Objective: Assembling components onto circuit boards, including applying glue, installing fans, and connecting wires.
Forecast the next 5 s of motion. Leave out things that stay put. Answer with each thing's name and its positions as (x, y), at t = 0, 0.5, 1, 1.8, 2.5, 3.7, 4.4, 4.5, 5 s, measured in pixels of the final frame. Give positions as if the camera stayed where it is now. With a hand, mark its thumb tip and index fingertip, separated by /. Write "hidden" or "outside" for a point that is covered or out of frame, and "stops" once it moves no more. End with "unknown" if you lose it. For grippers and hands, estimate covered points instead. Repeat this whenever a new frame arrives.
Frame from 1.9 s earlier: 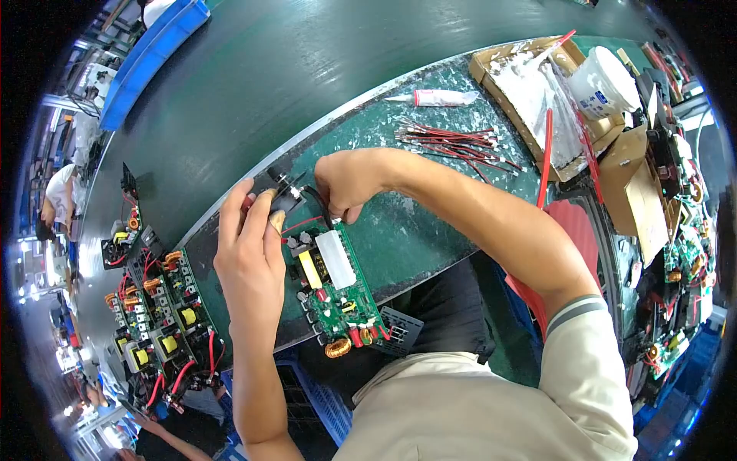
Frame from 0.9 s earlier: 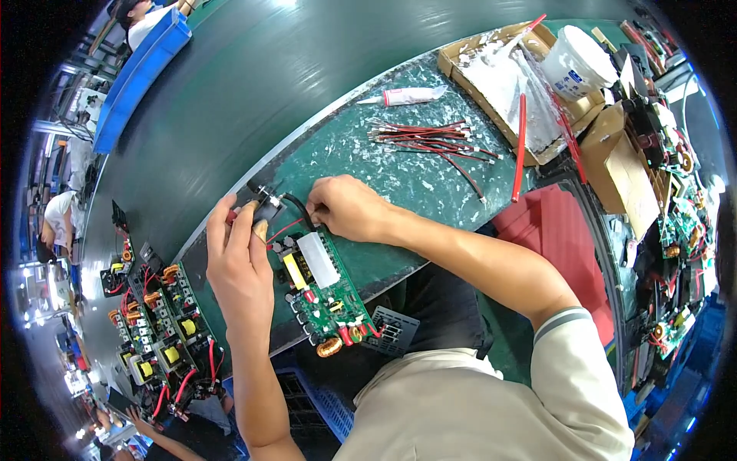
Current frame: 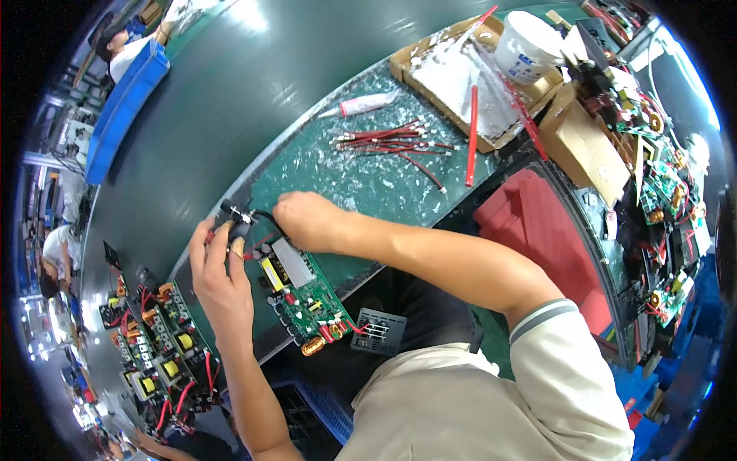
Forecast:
green circuit board assembly with fan and black panels: (297, 290) (297, 288) (297, 288) (297, 288) (297, 288) (296, 285) (302, 273) (287, 287) (285, 285)
white and pink glue tube: (364, 104) (364, 104) (383, 113) (339, 230) (337, 230) (379, 116) stops
left hand: (234, 244)/(224, 224) (228, 216)/(206, 191) (210, 245)/(204, 231) (205, 254)/(200, 239) (206, 258)/(198, 240) (222, 246)/(199, 217) (215, 254)/(193, 236) (206, 273)/(189, 259) (368, 384)/(349, 355)
right hand: (290, 230)/(289, 227) (378, 91)/(411, 92) (398, 89)/(382, 98) (347, 219)/(336, 218) (351, 219)/(339, 220) (398, 286)/(418, 266) (431, 293)/(436, 284) (432, 277)/(439, 270) (389, 140)/(386, 130)

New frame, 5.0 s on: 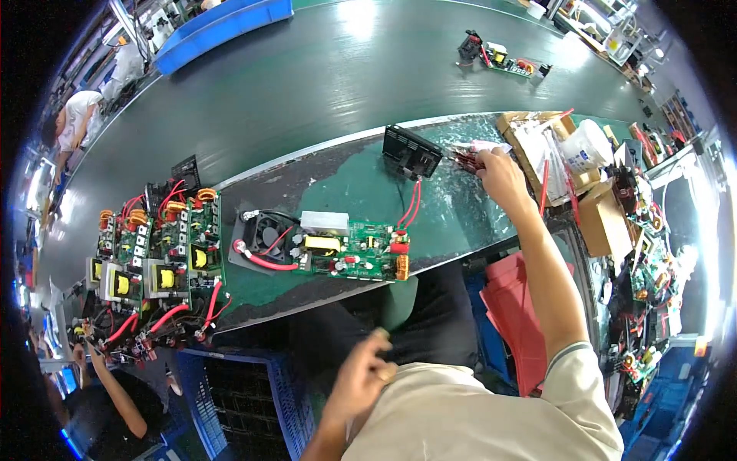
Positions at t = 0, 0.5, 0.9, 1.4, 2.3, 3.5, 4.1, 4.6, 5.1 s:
green circuit board assembly with fan and black panels: (343, 247) (343, 247) (346, 232) (359, 245) stops
thin red and black connector wire: hidden (507, 146) (489, 181) (420, 257) (390, 224) (370, 201) (383, 218) (397, 211) (373, 190)
left hand: (393, 369)/(383, 335) (404, 299)/(398, 279) (424, 276)/(414, 251) (388, 276)/(375, 249) (372, 284)/(363, 239) (365, 241)/(356, 206) (375, 215)/(374, 204) (396, 220)/(402, 206) (374, 194)/(377, 184)
right hand: (482, 169)/(482, 162) (506, 143)/(510, 138) (493, 175)/(495, 175) (414, 254)/(410, 238) (375, 227)/(368, 216) (377, 200)/(374, 200) (409, 211)/(405, 219) (411, 216)/(411, 219) (400, 125)/(417, 103)

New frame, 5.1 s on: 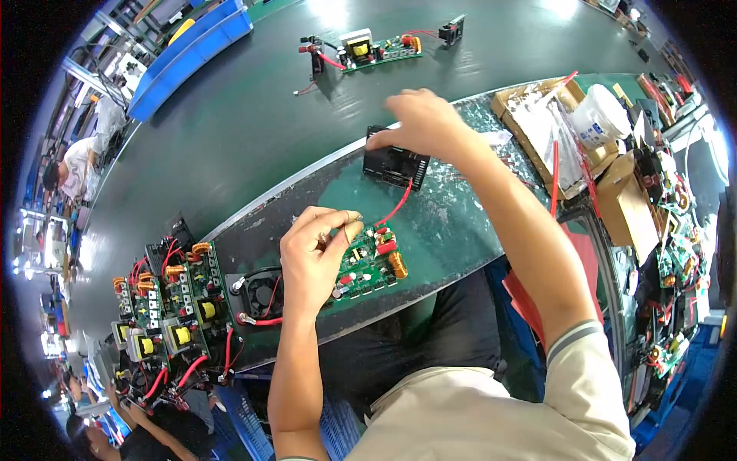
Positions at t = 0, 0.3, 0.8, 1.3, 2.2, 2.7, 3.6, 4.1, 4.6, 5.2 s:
thin red and black connector wire: (351, 225) (357, 229) (393, 231) (374, 221) (394, 219) (396, 218) (394, 215) (395, 243) (395, 244) (386, 221)
left hand: (353, 229)/(353, 218) (359, 231)/(360, 219) (384, 227)/(390, 218) (372, 224)/(374, 211) (379, 225)/(389, 212) (383, 229)/(390, 214) (390, 223)/(388, 214) (384, 243)/(393, 224) (379, 247)/(384, 231) (381, 224)/(383, 214)
right hand: (374, 137)/(390, 105) (368, 124)/(374, 113) (457, 198)/(460, 187) (451, 197)/(461, 177) (418, 212)/(427, 191) (414, 219)/(414, 207) (418, 214)/(429, 214) (394, 238)/(392, 251) (394, 235)/(393, 245) (423, 229)/(434, 219)

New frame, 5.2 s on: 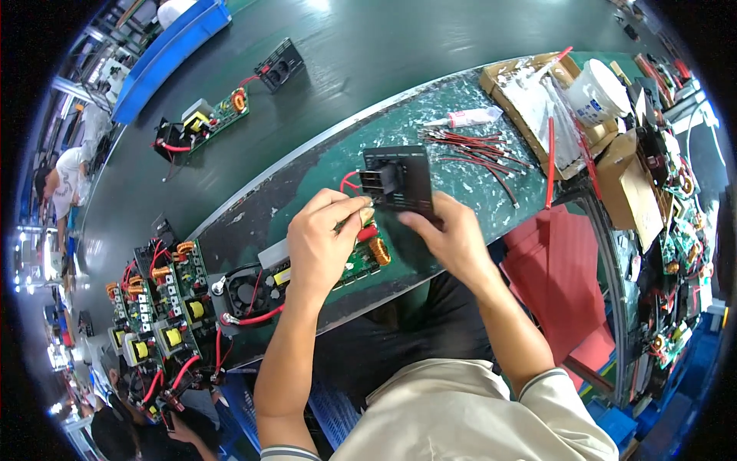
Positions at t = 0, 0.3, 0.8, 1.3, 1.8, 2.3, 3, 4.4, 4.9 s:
green circuit board assembly with fan and black panels: (351, 259) (351, 259) (351, 259) (351, 259) (351, 259) (329, 255) (330, 254) (332, 236) (332, 236)
thin red and black connector wire: (364, 210) (363, 201) (357, 198) (358, 199) (344, 201) (329, 203) stops
long red paste applicator with white tip: (552, 158) (552, 158) (552, 158) (552, 158) (552, 158) (552, 158) (552, 158) (585, 164) (495, 286)
left hand: (362, 212)/(363, 201) (358, 205)/(359, 191) (347, 205)/(349, 193) (347, 206)/(349, 193) (351, 208)/(351, 196) (351, 286)/(316, 227) (341, 285)/(300, 229) (331, 269)/(309, 238) (364, 274)/(301, 227)
right hand: (408, 215)/(420, 204) (385, 193)/(387, 177) (385, 204)/(382, 175) unknown

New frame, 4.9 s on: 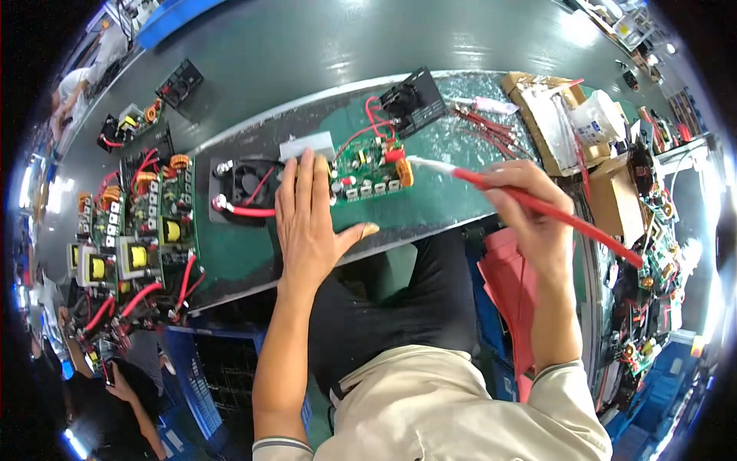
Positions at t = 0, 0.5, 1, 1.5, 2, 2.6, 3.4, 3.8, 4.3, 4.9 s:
green circuit board assembly with fan and black panels: (343, 173) (343, 173) (343, 173) (343, 173) (343, 173) (343, 173) (343, 173) (316, 182) (252, 43) (166, 78)
long red paste applicator with white tip: (532, 203) (478, 243) (453, 259) (432, 253) (448, 253) (482, 208) (456, 218) (570, 174) (560, 157) (560, 157)
green circuit board assembly with fan and black panels: (135, 120) (135, 120) (135, 120) (135, 120) (135, 120) (135, 120) (135, 120) (135, 120) (135, 120) (84, 181)
left hand: (365, 225)/(319, 156) (371, 225)/(323, 157) (373, 224)/(326, 155) (374, 225)/(327, 155) (375, 223)/(328, 154) (373, 222)/(326, 155) (364, 216)/(323, 146) (237, 198)/(206, 149) (210, 44)/(198, 36) (83, 154)/(80, 154)
right hand: (496, 195)/(494, 179) (435, 217)/(429, 205) (414, 218)/(404, 207) (393, 218)/(379, 210) (415, 198)/(403, 189) (419, 203)/(412, 190) (415, 180)/(409, 166) (563, 152)/(565, 139) (561, 151)/(561, 130) (378, 167)/(370, 157)

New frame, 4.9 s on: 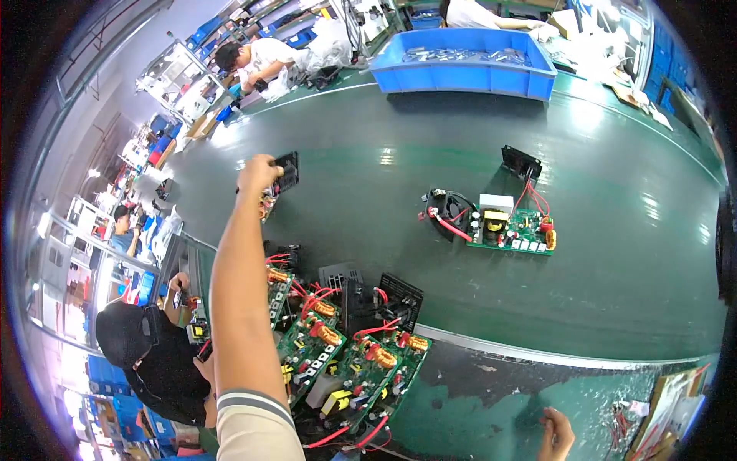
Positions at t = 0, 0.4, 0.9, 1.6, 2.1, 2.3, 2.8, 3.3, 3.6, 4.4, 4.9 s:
green circuit board assembly with fan and black panels: (268, 203) (281, 205) outside outside outside outside outside outside outside outside (516, 457)
left hand: (277, 175)/(272, 168) (174, 88)/(184, 92) unknown
right hand: (550, 424)/(551, 411) (475, 371)/(520, 289) outside/(612, 418) (529, 455)/(515, 452) outside/(557, 459) (572, 449)/(584, 435) (583, 390)/(579, 377) (561, 388)/(537, 390) (557, 398)/(545, 396) (566, 401)/(563, 396) (560, 426)/(555, 425)

